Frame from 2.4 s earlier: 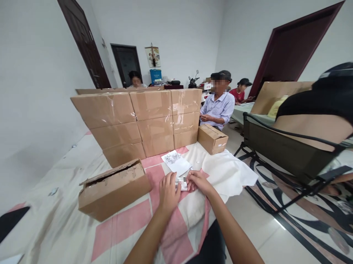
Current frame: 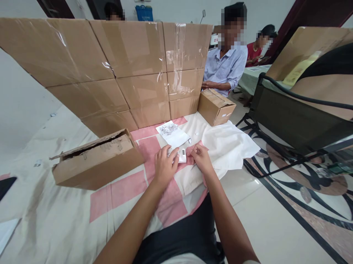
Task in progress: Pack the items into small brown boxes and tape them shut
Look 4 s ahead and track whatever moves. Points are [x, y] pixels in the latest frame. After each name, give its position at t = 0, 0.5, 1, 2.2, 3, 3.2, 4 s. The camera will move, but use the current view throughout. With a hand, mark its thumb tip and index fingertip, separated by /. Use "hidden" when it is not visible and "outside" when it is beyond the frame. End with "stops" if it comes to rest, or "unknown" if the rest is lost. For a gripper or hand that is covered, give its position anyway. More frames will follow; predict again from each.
small brown box with torn top seam: [99, 161] [99, 161] [99, 161] [101, 162] [106, 158] stops
strip of clear tape: [193, 150] [198, 152] [153, 174] [66, 159] [73, 153] [72, 160] [69, 160]
left hand: [177, 156]/[178, 149] [178, 157]/[174, 145] [146, 176]/[150, 179] [68, 170]/[64, 161] [77, 153]/[82, 144] [76, 162]/[76, 144] [76, 170]/[82, 161]
right hand: [190, 151]/[196, 154] [193, 152]/[199, 158] [160, 170]/[169, 177] [94, 157]/[97, 146] [94, 156]/[99, 148] [94, 158]/[99, 148] [112, 146]/[120, 142]

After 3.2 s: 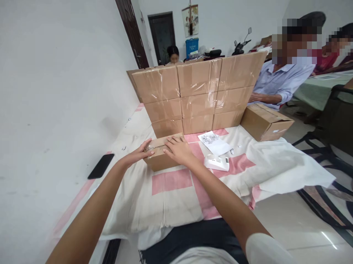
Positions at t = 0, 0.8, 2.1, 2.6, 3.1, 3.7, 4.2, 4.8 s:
small brown box with torn top seam: [165, 153] [166, 152] [157, 155] stops
left hand: [155, 150]/[151, 139] [153, 155]/[156, 151] [217, 149]/[219, 144] [203, 144]/[205, 138] [206, 144]/[206, 142] [208, 139]/[209, 140] [211, 141]/[213, 142] [210, 139]/[210, 137]
right hand: [164, 150]/[165, 144] [176, 144]/[178, 142] [221, 139]/[219, 137] [220, 142]/[215, 140] [221, 141]/[217, 139] [220, 136]/[216, 131] [214, 139]/[213, 139] [217, 137]/[217, 141]

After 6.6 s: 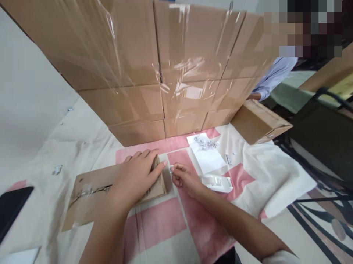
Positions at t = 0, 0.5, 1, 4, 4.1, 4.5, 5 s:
small brown box with torn top seam: [116, 191] [113, 197] [117, 193] [137, 179] [136, 179] [132, 178] [127, 179]
small printed label: [172, 169] [166, 176] [169, 182] hidden hidden hidden hidden
left hand: [162, 162]/[159, 157] [167, 160]/[160, 157] [172, 163]/[165, 160] [159, 177]/[169, 172] unknown
right hand: [170, 168]/[174, 174] [167, 173]/[169, 182] [166, 175]/[174, 185] [164, 191]/[163, 164] stops

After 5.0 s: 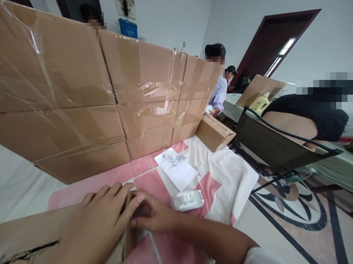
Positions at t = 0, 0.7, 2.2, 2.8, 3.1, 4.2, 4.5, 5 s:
small brown box with torn top seam: [66, 235] [43, 259] [57, 251] [57, 251] [57, 249] [56, 247] [54, 248] [54, 251]
left hand: [122, 208]/[137, 199] [135, 195]/[132, 193] [140, 193]/[133, 197] stops
right hand: [127, 233]/[125, 198] [128, 228]/[126, 196] [129, 222]/[126, 196] stops

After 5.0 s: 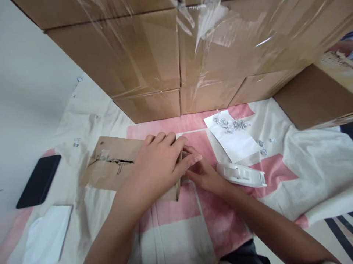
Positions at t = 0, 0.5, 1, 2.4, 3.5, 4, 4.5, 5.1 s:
small brown box with torn top seam: [131, 168] [131, 168] [131, 168] [135, 175] [129, 186] [192, 193] outside outside
left hand: [196, 152]/[185, 151] [196, 152]/[184, 152] [197, 153]/[184, 152] [197, 158]/[189, 157] [182, 153]/[179, 155] [98, 203]/[116, 182] [182, 168]/[181, 167] [182, 167]/[181, 168]
right hand: [181, 170]/[178, 147] [180, 170]/[177, 146] [180, 170]/[178, 146] [181, 184]/[181, 159] [171, 216]/[176, 150] [214, 231]/[264, 173] outside outside

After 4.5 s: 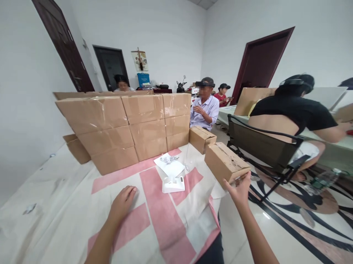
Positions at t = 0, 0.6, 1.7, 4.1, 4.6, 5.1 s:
small brown box with torn top seam: [226, 164] [219, 155] [191, 146] stops
open small brown box: [77, 148] [77, 148] [77, 148] [27, 148] [47, 165] [83, 196]
green canister: hidden hidden hidden [78, 142] [92, 178] hidden
left hand: [136, 189]/[136, 193] [136, 189]/[137, 194] [105, 188]/[109, 191] [48, 160]/[34, 165] unknown
right hand: [223, 178]/[250, 170] [219, 171]/[243, 164] [190, 154]/[193, 161] [70, 145]/[83, 139] [97, 167]/[112, 155] unknown

